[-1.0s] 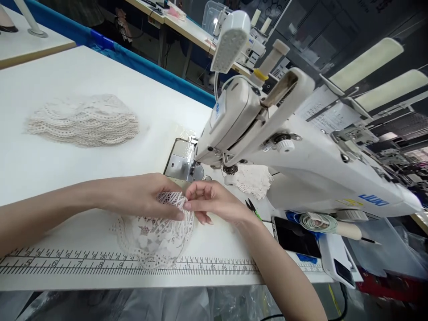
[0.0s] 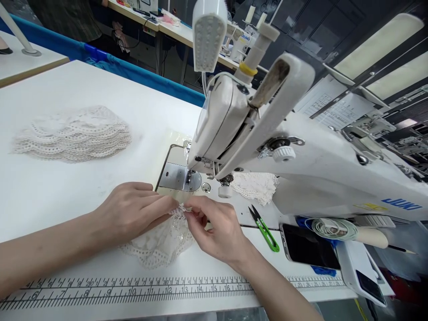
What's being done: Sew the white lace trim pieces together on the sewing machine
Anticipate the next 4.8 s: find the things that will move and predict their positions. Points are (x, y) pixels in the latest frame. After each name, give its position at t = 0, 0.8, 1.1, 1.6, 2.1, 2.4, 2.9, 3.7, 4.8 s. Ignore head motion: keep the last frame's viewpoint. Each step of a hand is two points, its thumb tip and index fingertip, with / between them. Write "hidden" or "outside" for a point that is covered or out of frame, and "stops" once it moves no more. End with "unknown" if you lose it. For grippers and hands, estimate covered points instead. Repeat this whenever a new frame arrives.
white lace piece: (163, 237) (163, 243) (162, 244) (167, 242) (178, 235) (180, 225) (184, 214) (185, 208) (186, 194)
left hand: (170, 207)/(171, 211) (170, 212)/(188, 208) (171, 211)/(186, 209) (176, 203)/(174, 202) (178, 214)/(185, 207) (180, 205)/(190, 196) (185, 206)/(189, 189) (186, 204)/(190, 189) (173, 198)/(170, 206)
right hand: (193, 212)/(179, 206) (193, 222)/(184, 236) (189, 227)/(184, 246) (185, 203)/(184, 209) (189, 190)/(188, 196) (202, 196)/(190, 187) (206, 195)/(196, 182) (210, 194)/(198, 179) (196, 206)/(193, 205)

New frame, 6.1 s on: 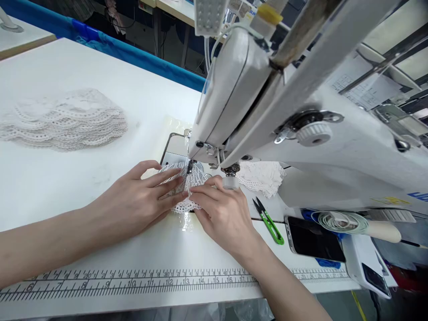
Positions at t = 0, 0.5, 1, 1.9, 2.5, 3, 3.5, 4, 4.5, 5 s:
white lace piece: (187, 185) (185, 177) (188, 176) (184, 175) (179, 160) (179, 155) (178, 150) (178, 150) (174, 195) (181, 202)
left hand: (175, 199)/(187, 194) (179, 184)/(189, 181) (181, 179)/(188, 181) (172, 195)/(189, 191) (174, 186)/(190, 184) (175, 188)/(190, 184) (179, 183)/(189, 177) (180, 183)/(187, 173) (173, 177)/(178, 176) (175, 186)/(189, 182)
right hand: (202, 197)/(190, 201) (204, 185)/(192, 186) (200, 180)/(190, 180) (196, 190)/(188, 196) (193, 184)/(189, 180) (191, 188)/(190, 180) (192, 184)/(192, 176) (192, 182)/(192, 173) (202, 191)/(185, 191) (205, 188)/(192, 181)

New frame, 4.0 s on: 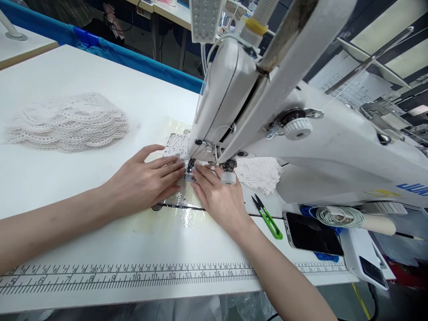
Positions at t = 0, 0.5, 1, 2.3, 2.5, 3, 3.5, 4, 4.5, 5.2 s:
white lace piece: (178, 150) (175, 193) (182, 199) (188, 184) (186, 180) (187, 189) (186, 182) (185, 170) (184, 165) (180, 154)
left hand: (181, 181)/(187, 172) (174, 175)/(179, 174) (176, 184)/(189, 180) (175, 198)/(181, 196) (178, 192)/(184, 189) (172, 195)/(189, 189) (175, 189)/(187, 185) (178, 190)/(187, 183) (181, 192)/(187, 183) (181, 185)/(186, 174)
right hand: (193, 180)/(192, 172) (202, 189)/(185, 189) (205, 186)/(193, 180) (191, 196)/(190, 188) (194, 193)/(190, 186) (199, 199)/(188, 199) (199, 189)/(188, 188) (192, 189)/(187, 188) (192, 188)/(188, 185) (192, 183)/(190, 177)

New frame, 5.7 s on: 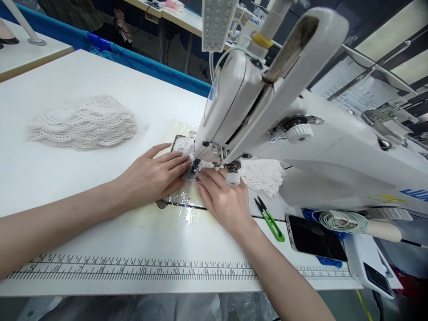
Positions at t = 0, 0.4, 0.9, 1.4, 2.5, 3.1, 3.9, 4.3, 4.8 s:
white lace piece: (185, 149) (154, 178) (160, 209) (155, 202) (157, 203) (167, 198) (165, 204) stops
left hand: (185, 178)/(192, 165) (185, 208)/(195, 208) (182, 184)/(168, 188) (183, 161)/(177, 193) (177, 183)/(179, 184) (169, 188)/(166, 195) (178, 192)/(174, 194) (171, 193)/(174, 193) (168, 193)/(177, 193)
right hand: (199, 181)/(198, 174) (209, 178)/(203, 174) (175, 202)/(183, 195) (181, 196)/(188, 199) (190, 192)/(194, 189) (194, 194)/(188, 190) (190, 198)/(184, 199) (193, 195)/(185, 196) (194, 195)/(185, 199)

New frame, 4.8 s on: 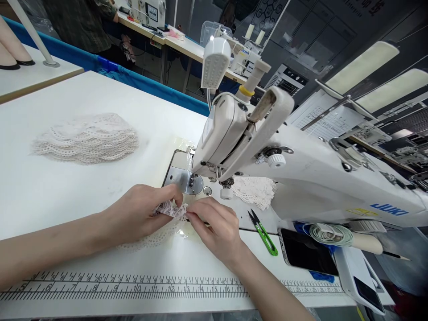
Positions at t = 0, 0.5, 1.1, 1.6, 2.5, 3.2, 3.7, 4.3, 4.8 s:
white lace piece: (166, 219) (167, 219) (158, 233) (172, 198) (177, 191) (178, 188) (178, 187) (180, 184) (183, 185)
left hand: (167, 207)/(175, 207) (165, 211)/(182, 208) (180, 208)/(176, 211) (182, 213)/(187, 209) (186, 205)/(192, 193) (187, 206)/(195, 192) (187, 204)/(194, 190) (172, 202)/(177, 204) (175, 177)/(186, 186)
right hand: (191, 209)/(183, 213) (191, 222)/(180, 237) (189, 202)/(187, 208) (192, 195)/(190, 201) (202, 202)/(194, 191) (205, 201)/(195, 189) (207, 200)/(197, 188) (199, 198)/(190, 198) (198, 189)/(192, 189)

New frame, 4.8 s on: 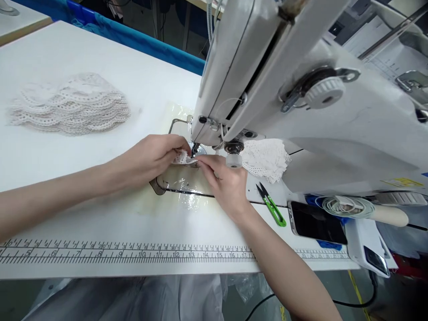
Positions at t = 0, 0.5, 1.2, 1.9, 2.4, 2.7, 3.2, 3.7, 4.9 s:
white lace piece: (183, 157) (188, 155) (178, 156) (175, 146) (176, 145) (175, 140) (176, 135) (176, 135) (190, 164)
left hand: (173, 147)/(187, 158) (191, 152)/(179, 167) (182, 171)/(190, 170) (186, 177)/(190, 167) (181, 175)/(192, 170) (182, 174)/(194, 167) (184, 168)/(193, 162) (185, 168)/(193, 161) (171, 160)/(192, 162)
right hand: (201, 161)/(194, 162) (198, 161)/(193, 163) (200, 171)/(194, 176) (196, 171)/(193, 169) (194, 174)/(192, 170) (196, 171)/(194, 166) (197, 169)/(195, 160) (198, 166)/(197, 158) (193, 175)/(190, 173)

